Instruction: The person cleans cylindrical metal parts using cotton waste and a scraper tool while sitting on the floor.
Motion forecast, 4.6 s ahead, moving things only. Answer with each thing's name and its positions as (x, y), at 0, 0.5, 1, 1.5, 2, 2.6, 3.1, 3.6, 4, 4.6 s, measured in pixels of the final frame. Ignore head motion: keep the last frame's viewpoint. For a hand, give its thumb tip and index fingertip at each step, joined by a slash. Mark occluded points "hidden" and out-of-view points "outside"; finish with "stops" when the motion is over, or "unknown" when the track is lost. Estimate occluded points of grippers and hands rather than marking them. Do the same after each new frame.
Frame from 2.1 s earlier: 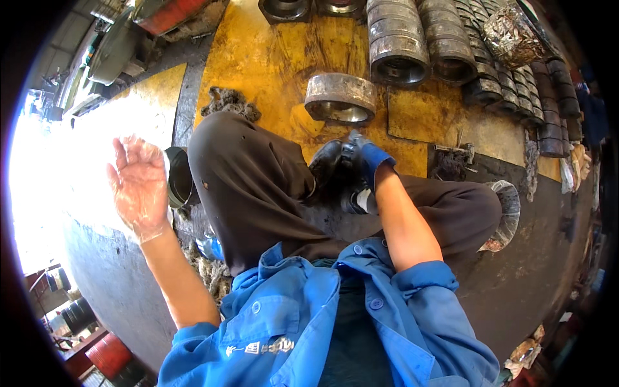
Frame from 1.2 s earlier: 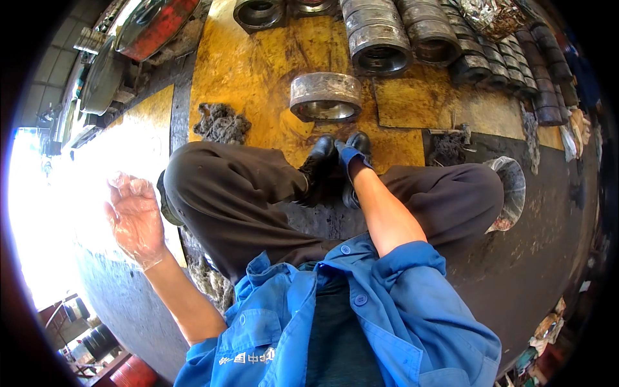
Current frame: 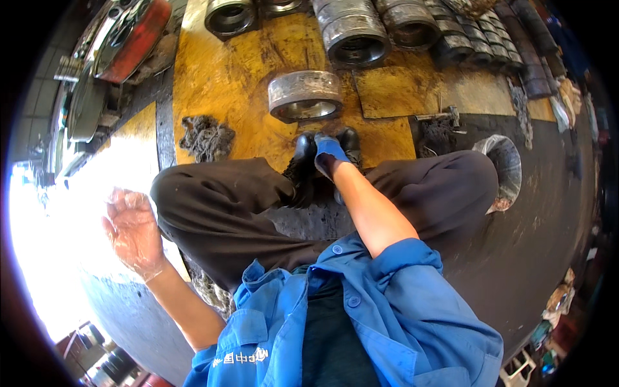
left hand: (102, 218)/(104, 196) (114, 196)/(122, 167) (131, 116)/(173, 87) (136, 102)/(191, 58) (201, 61)/(168, 65) (150, 96)/(195, 50) (141, 92)/(191, 53) (335, 173)/(330, 174) (278, 128)/(277, 123) (279, 152)/(280, 149)
right hand: (317, 141)/(318, 143) (327, 149)/(324, 150) (203, 189)/(234, 146) (227, 196)/(216, 194) (211, 170)/(225, 158) (235, 164)/(240, 149) (287, 95)/(277, 96) (326, 82)/(333, 64) (405, 63)/(379, 51) (423, 69)/(398, 59)

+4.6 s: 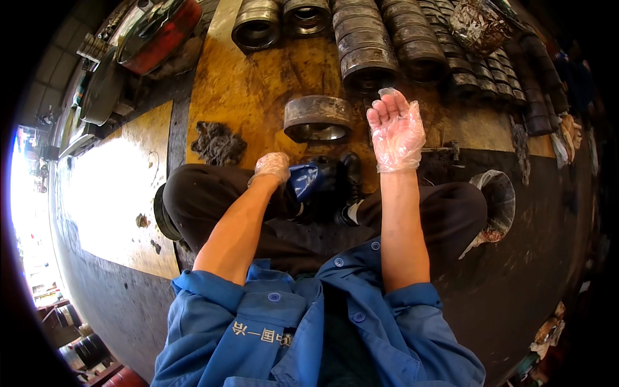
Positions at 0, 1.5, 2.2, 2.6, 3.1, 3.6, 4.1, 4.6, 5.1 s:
left hand: (282, 170)/(282, 168) (300, 156)/(295, 151) (342, 159)/(335, 161) (348, 181)/(347, 176) (357, 177)/(357, 163) (372, 161)/(372, 154) (340, 130)/(338, 126) (188, 310)/(188, 307) (253, 269)/(243, 264)
right hand: (418, 103)/(397, 94) (303, 173)/(297, 161) (354, 168)/(354, 161) (326, 106)/(319, 91) (310, 52)/(305, 43) (324, 49)/(310, 42) (349, 46)/(327, 39) (376, 37)/(355, 33) (346, 35)/(322, 35)

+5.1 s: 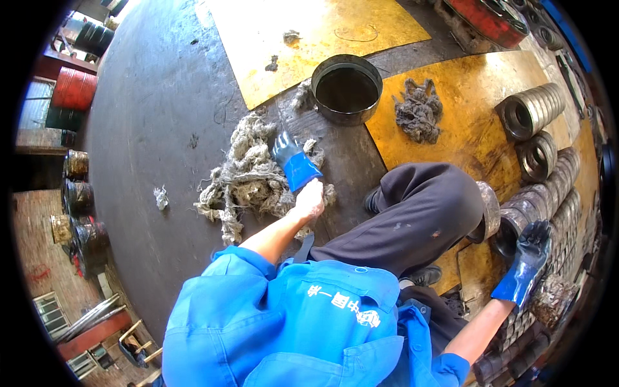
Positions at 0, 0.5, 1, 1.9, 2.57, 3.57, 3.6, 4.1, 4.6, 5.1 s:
left hand: (320, 194)/(320, 182) (300, 186)/(294, 178) (291, 179)/(288, 179) (167, 148)/(169, 120) (67, 93)/(69, 54) outside outside (370, 64)/(393, 61) (260, 109)/(253, 100) (237, 183)/(234, 177)
right hand: (548, 240)/(549, 226) (543, 258)/(543, 243) (552, 245)/(553, 231) (512, 40)/(479, 6) (446, 38)/(400, 23) (457, 41)/(409, 23) (458, 40)/(410, 21) (408, 51)/(380, 46) (396, 45)/(374, 48) (394, 52)/(374, 57)

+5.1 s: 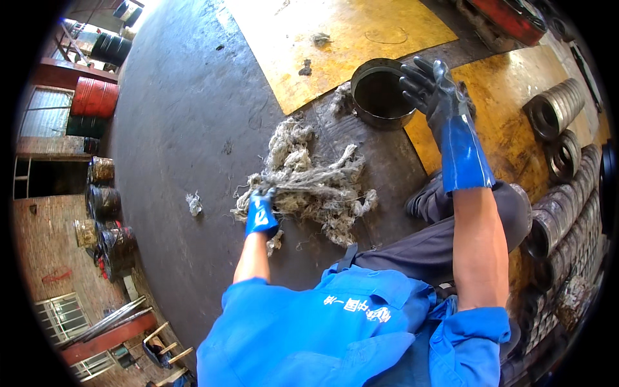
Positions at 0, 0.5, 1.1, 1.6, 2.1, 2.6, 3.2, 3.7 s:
light grey cotton waste wad: (269, 189) (243, 189) (152, 208) (144, 102) (359, 105) (300, 99) (447, 125) (398, 140)
left hand: (275, 190)/(272, 185) (198, 183)/(207, 173) (70, 231)/(67, 203) (74, 97)/(99, 50) (345, 88)/(317, 60) (274, 86)/(282, 73) (432, 143)/(427, 120) (410, 140)/(408, 122)
right hand: (438, 56)/(415, 60) (434, 61)/(411, 64) (424, 64)/(406, 69) (325, 123)/(320, 123) (379, 101)/(340, 83) (405, 66)/(366, 68) (422, 101)/(388, 92) (457, 83)/(435, 63)

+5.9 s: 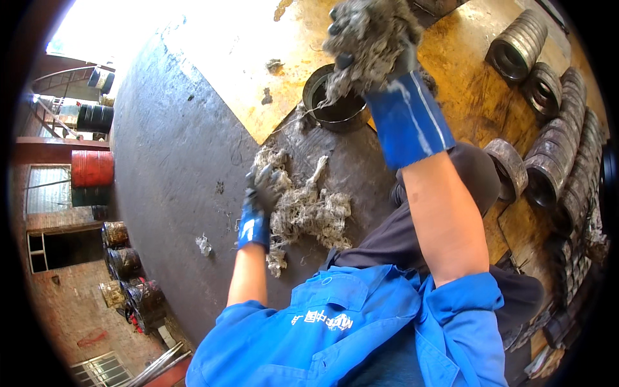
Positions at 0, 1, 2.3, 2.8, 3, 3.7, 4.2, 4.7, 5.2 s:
light grey cotton waste wad: (372, 41) (361, 95) hidden hidden hidden hidden hidden hidden hidden
dark oily cotton waste wad: hidden hidden (508, 286) (508, 286) (508, 286) (510, 284) (507, 277) (515, 289) (503, 264)
left hand: (256, 171)/(267, 165) (334, 67)/(319, 59) outside (474, 16)/(480, 10) (475, 24)/(487, 22) (476, 19)/(474, 7) (473, 23)/(487, 20) (479, 25)/(476, 6) (486, 25)/(487, 9)

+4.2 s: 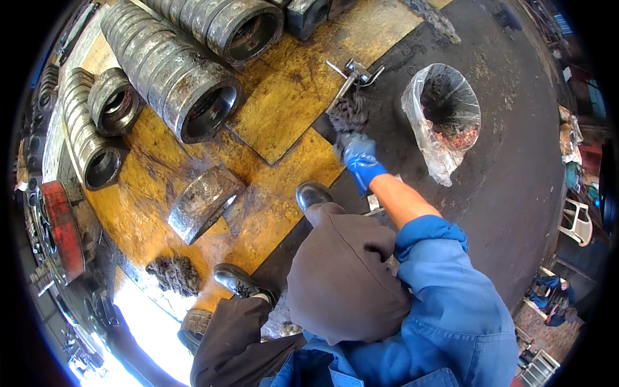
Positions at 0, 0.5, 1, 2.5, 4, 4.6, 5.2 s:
dark oily cotton waste wad: (349, 114) (363, 103) (331, 135) (276, 112) (252, 160) (304, 122) (269, 168)
left hand: (109, 312)/(96, 300) (107, 310)/(93, 304) (102, 309)/(89, 302) (97, 334)/(96, 320) (107, 326)/(92, 308) (107, 321)/(93, 303) (195, 255)/(211, 244)
right hand: (345, 146)/(346, 141) (362, 95)/(380, 83) (348, 139)/(342, 129) (273, 116)/(275, 108) (261, 163)/(233, 144) (291, 117)/(285, 103) (205, 153)/(212, 141)

